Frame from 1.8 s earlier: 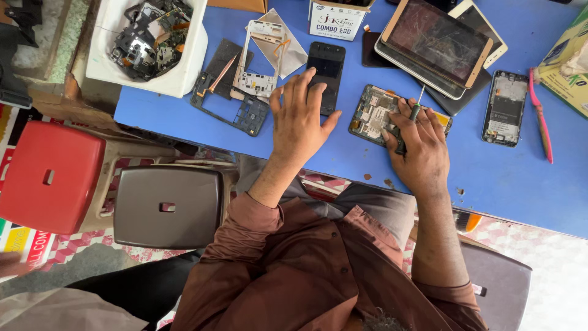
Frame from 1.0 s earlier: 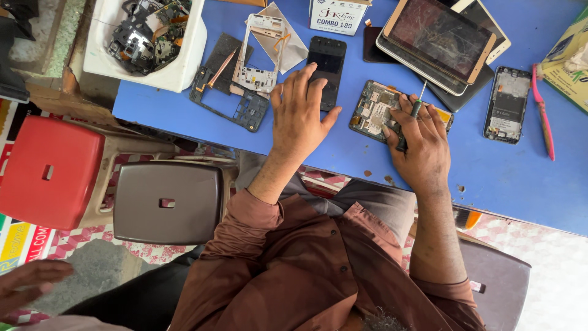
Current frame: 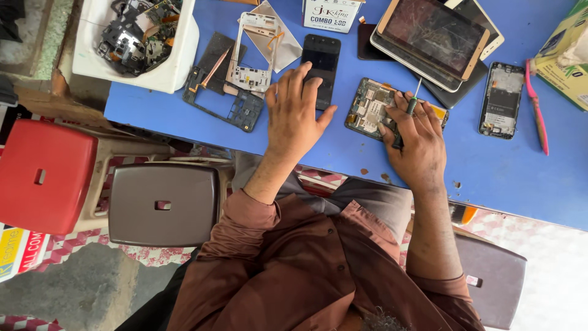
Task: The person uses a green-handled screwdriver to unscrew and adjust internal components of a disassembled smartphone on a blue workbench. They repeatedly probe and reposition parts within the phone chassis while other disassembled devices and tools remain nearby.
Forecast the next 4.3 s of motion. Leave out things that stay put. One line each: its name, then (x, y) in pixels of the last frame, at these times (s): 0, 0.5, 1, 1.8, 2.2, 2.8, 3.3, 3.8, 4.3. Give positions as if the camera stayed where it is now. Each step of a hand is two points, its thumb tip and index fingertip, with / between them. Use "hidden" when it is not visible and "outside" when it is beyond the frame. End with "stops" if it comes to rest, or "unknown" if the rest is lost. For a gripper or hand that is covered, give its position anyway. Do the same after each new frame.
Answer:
green-handled screwdriver: (411, 107) (414, 108) (432, 130) (441, 126) (445, 124) (441, 127) (435, 127) stops
left hand: (332, 109)/(316, 81) (327, 106)/(320, 77) (351, 136)/(361, 100) (341, 126)/(339, 107) (352, 123)/(347, 111) (352, 131)/(346, 119) (349, 125)/(345, 115) (345, 129)/(358, 114) (340, 130)/(358, 123)
right hand: (383, 125)/(391, 108) (387, 123)/(395, 106) (426, 140)/(429, 104) (439, 123)/(437, 102) (434, 119)/(432, 105) (432, 124)/(498, 101) (428, 124)/(484, 100) (426, 122)/(479, 100) (424, 122)/(478, 99)

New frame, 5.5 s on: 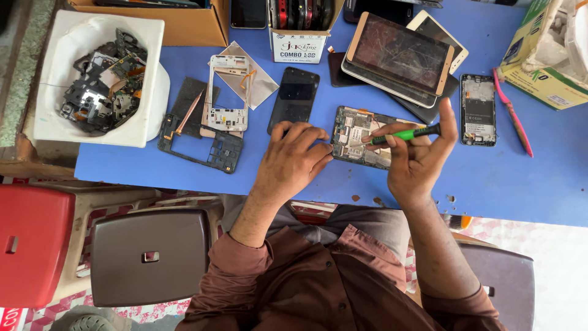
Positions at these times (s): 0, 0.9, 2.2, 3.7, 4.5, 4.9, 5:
green-handled screwdriver: (403, 135) (376, 139) (358, 143) (354, 140) (344, 143) stops
right hand: (394, 134)/(440, 110) (366, 143)/(406, 118) (346, 146)/(377, 127) (348, 146)/(368, 121) (344, 146)/(349, 126) (332, 149)/(347, 128) (339, 146)/(347, 129)

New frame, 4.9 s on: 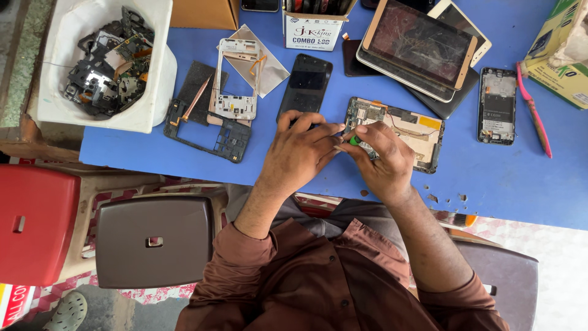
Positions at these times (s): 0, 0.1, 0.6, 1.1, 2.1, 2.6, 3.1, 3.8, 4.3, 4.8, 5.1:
green-handled screwdriver: (355, 140) (355, 139) (358, 139) (358, 136) (359, 136) (362, 136) (361, 137) (368, 137) stops
right hand: (343, 145)/(361, 124) (350, 142)/(360, 124) (349, 141)/(368, 123) (345, 140)/(366, 120) (344, 147)/(371, 119) (349, 143)/(376, 120) (349, 141)/(375, 123) (361, 141)/(387, 122) (364, 143)/(396, 124) (361, 143)/(389, 124) (359, 143)/(389, 123)

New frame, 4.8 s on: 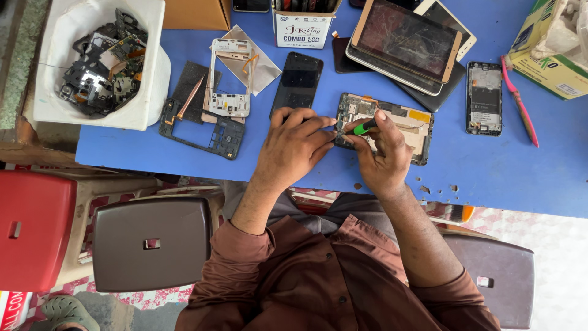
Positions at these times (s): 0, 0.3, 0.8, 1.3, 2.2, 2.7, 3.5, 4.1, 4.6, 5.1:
green-handled screwdriver: (360, 130) (359, 130) (359, 130) (354, 133) (358, 130) (355, 131) (376, 120) (379, 116) (390, 114) (393, 115)
left hand: (332, 148)/(332, 136) (332, 148)/(332, 135) (333, 147)/(332, 135) (332, 149)/(332, 136) (333, 147)/(332, 135) (333, 145)/(332, 136) (334, 144)/(331, 138) (335, 143)/(330, 140) (335, 139)/(330, 138) (321, 133)/(317, 127)
right hand: (353, 135)/(378, 113) (351, 135)/(379, 113) (348, 136)/(376, 114) (344, 137)/(373, 118) (353, 136)/(377, 116) (349, 136)/(368, 119) (363, 127)/(406, 107) (362, 123)/(411, 98) (370, 121)/(425, 101) (374, 122)/(429, 102)

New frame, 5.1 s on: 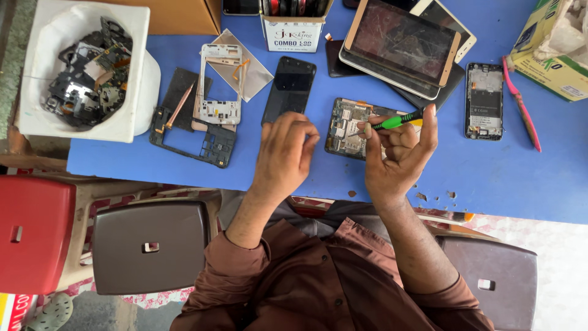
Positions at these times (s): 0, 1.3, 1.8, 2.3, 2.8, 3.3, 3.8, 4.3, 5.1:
green-handled screwdriver: (391, 123) (400, 114) (368, 87) (372, 85) (372, 84) (374, 90) (375, 89) (373, 89) (368, 92)
left hand: (318, 139)/(314, 133) (286, 147)/(282, 142) (353, 166)/(349, 149) (353, 165)/(349, 150) (353, 167)/(349, 151) (352, 153)/(348, 132) (356, 158)/(345, 140) stops
right hand: (372, 129)/(430, 112) (380, 120)/(442, 102) (360, 98)/(394, 58) (363, 97)/(398, 58) (361, 96)/(396, 59) (364, 101)/(397, 68) (363, 101)/(397, 67) (362, 100)/(395, 67) (352, 102)/(387, 72)

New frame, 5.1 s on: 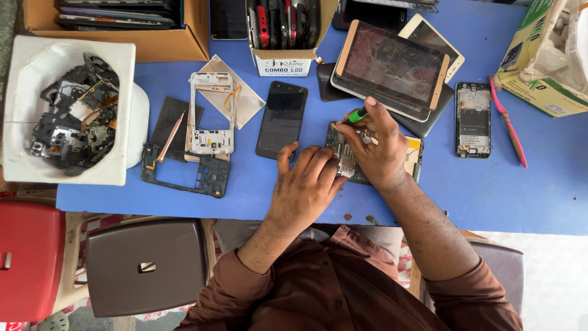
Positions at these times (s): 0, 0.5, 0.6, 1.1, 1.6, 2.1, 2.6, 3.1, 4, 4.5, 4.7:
green-handled screwdriver: (355, 117) (348, 121) (346, 121) (347, 121) (347, 119) (346, 117) (344, 116) (344, 116) (346, 118) (341, 120) (340, 121)
right hand: (339, 124)/(372, 100) (333, 128)/(360, 107) (332, 129)/(356, 108) (337, 126)/(359, 105) (335, 131)/(357, 103) (337, 130)/(359, 101) (336, 130)/(348, 99) (338, 128)/(350, 100) (335, 128)/(354, 103) (334, 127)/(346, 105) (333, 130)/(348, 105)

